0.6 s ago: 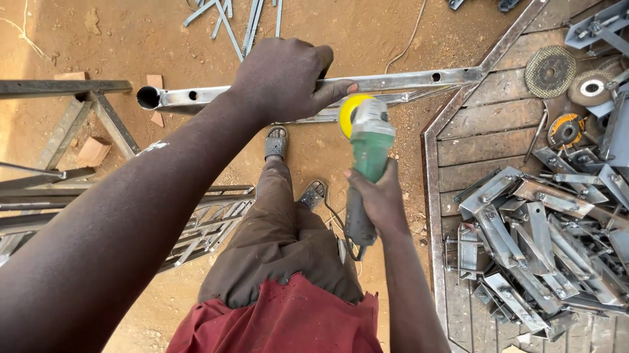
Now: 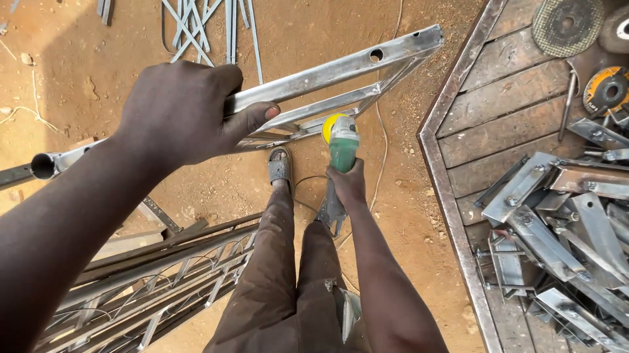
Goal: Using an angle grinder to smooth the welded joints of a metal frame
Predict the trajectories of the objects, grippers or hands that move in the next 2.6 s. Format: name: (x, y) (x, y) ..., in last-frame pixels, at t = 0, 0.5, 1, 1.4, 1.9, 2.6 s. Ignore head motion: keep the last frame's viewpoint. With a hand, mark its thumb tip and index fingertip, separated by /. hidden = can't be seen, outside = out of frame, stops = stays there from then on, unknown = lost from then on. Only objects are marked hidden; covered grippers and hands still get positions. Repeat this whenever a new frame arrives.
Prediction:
welded silver metal frame: (280, 106) (281, 103) (279, 100) (282, 98) (256, 94) hidden
green angle grinder with yellow disc: (340, 162) (341, 141) (338, 144) (343, 148) (317, 149) (329, 152)
left hand: (274, 107)/(217, 111) (273, 110)/(215, 108) (275, 105)/(216, 105) (279, 106)/(221, 105) (283, 90)/(216, 97) unknown
right hand: (327, 167)/(345, 161) (328, 148)/(344, 144) (324, 151)/(338, 146) (328, 154)/(344, 151) (306, 161)/(325, 151) (317, 162)/(336, 152)

